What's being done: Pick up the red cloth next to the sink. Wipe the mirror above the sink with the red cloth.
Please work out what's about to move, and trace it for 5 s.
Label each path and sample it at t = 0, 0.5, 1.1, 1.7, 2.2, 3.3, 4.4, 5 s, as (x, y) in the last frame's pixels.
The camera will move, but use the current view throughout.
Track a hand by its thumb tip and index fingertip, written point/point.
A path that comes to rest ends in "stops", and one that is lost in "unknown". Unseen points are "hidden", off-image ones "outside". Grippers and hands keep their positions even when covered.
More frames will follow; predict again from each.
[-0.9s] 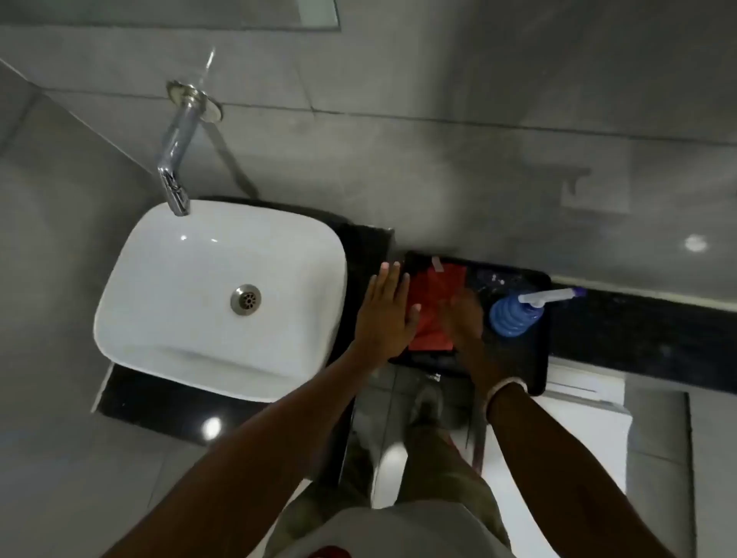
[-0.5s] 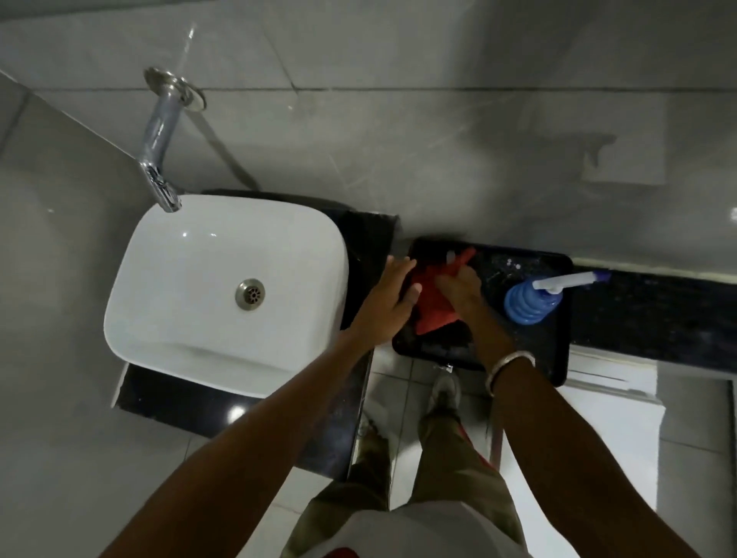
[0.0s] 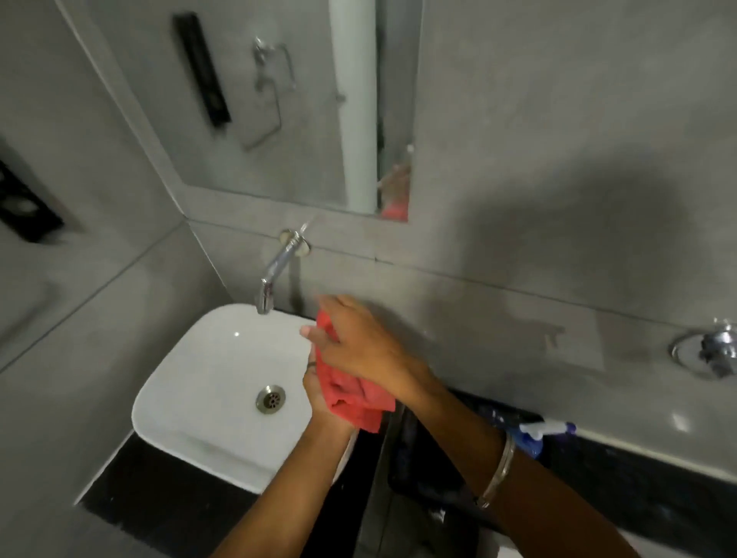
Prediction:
red cloth: (348, 385) outside outside outside outside (374, 208) outside outside
right hand: (304, 328)/(317, 299) outside outside outside outside (489, 15)/outside outside outside

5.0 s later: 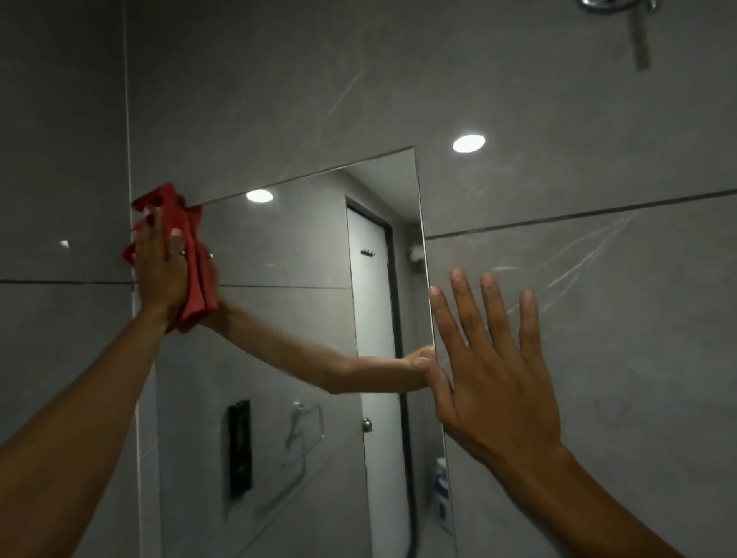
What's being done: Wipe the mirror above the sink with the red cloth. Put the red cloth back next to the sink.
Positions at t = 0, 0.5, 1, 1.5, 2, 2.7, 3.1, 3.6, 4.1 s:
red cloth: (175, 255) (192, 407) (176, 546) outside (287, 282) (428, 512) outside outside outside
left hand: (172, 228)/(154, 209) (195, 390)/(162, 370) (176, 527)/(148, 525) outside/(382, 543) (317, 262)/(291, 222) (448, 557)/(479, 519) outside outside unknown
right hand: (429, 355)/(450, 284) (416, 365)/(444, 294) (457, 475)/(474, 409) (469, 485)/(479, 414) (511, 417)/(511, 348) (532, 428)/(550, 359) (532, 469)/(533, 403) outside unknown

